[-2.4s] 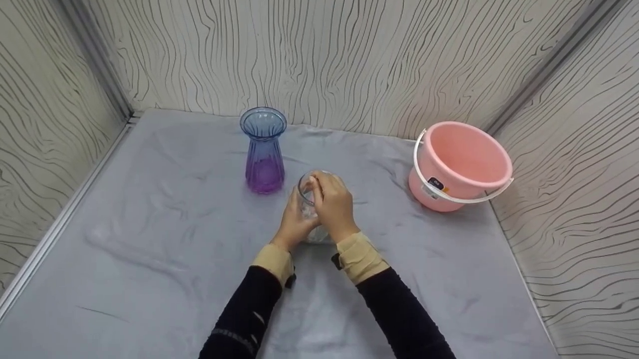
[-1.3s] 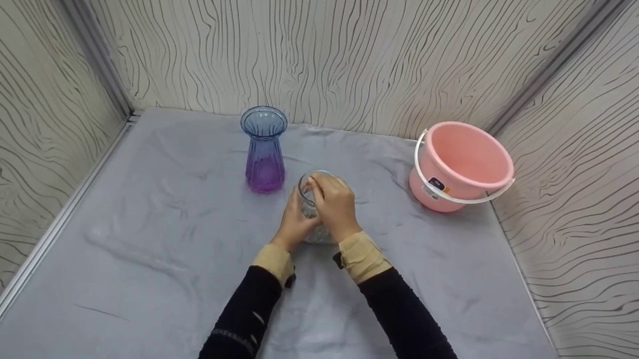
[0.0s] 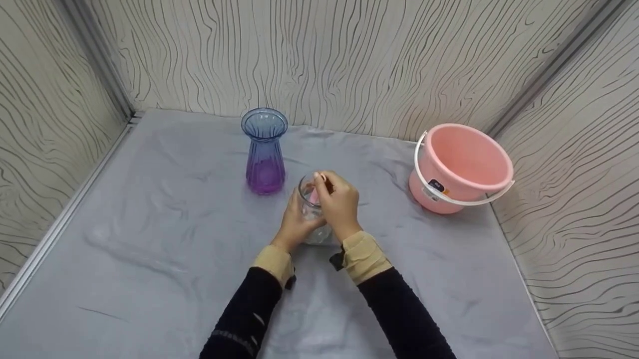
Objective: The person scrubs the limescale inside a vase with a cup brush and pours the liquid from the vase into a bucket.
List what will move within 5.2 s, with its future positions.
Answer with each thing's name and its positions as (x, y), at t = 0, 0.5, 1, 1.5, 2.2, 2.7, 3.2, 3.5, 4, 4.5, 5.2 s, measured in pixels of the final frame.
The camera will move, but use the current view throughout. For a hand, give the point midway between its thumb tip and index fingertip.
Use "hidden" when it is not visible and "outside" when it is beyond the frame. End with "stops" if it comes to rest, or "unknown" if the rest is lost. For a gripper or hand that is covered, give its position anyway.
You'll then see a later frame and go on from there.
cup brush with pink handle and white sponge: (313, 202) (313, 203) (315, 199) (321, 196) (334, 188) (342, 187) (346, 188) (348, 188) stops
right hand: (324, 187) (325, 187) (326, 183) (335, 179) (363, 173) (381, 171) (393, 175) (396, 178) (399, 180) (404, 183) (400, 191)

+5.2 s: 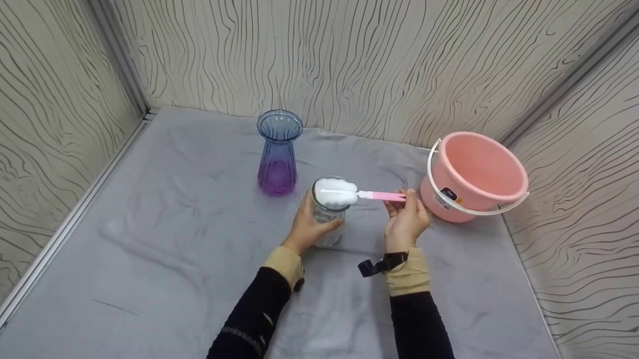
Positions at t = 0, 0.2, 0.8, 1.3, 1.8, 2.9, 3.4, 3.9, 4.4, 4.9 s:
cup brush with pink handle and white sponge: (364, 194) (365, 195) (378, 191) (391, 196) (400, 201) (407, 218) (407, 218) (405, 220) stops
right hand: (413, 198) (412, 199) (422, 200) (434, 212) (444, 226) (448, 242) (448, 241) (445, 248) (437, 250) (435, 251)

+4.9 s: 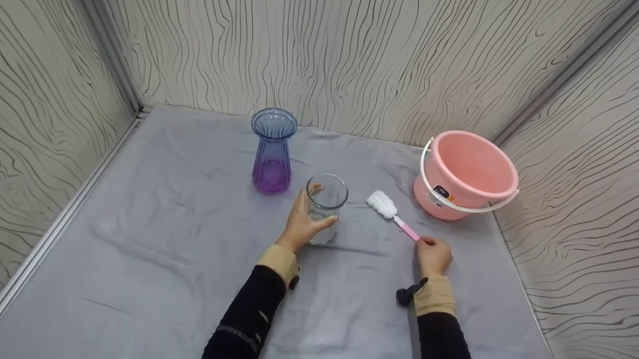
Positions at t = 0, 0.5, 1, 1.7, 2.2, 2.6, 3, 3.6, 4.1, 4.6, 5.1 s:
clear glass vase: (324, 209) (324, 210) (324, 210) (325, 210) (326, 209) (326, 210) (325, 211) (326, 212) (339, 207) (360, 193) (385, 177)
left hand: (337, 210) (337, 210) (337, 210) (337, 209) (337, 209) (334, 208) (332, 214) (325, 228) (328, 224) (341, 208) (360, 192)
right hand: (428, 248) (414, 243) (383, 233) (349, 213) (331, 209) (326, 211) (326, 212) (331, 215) (352, 209) (383, 194) (412, 176)

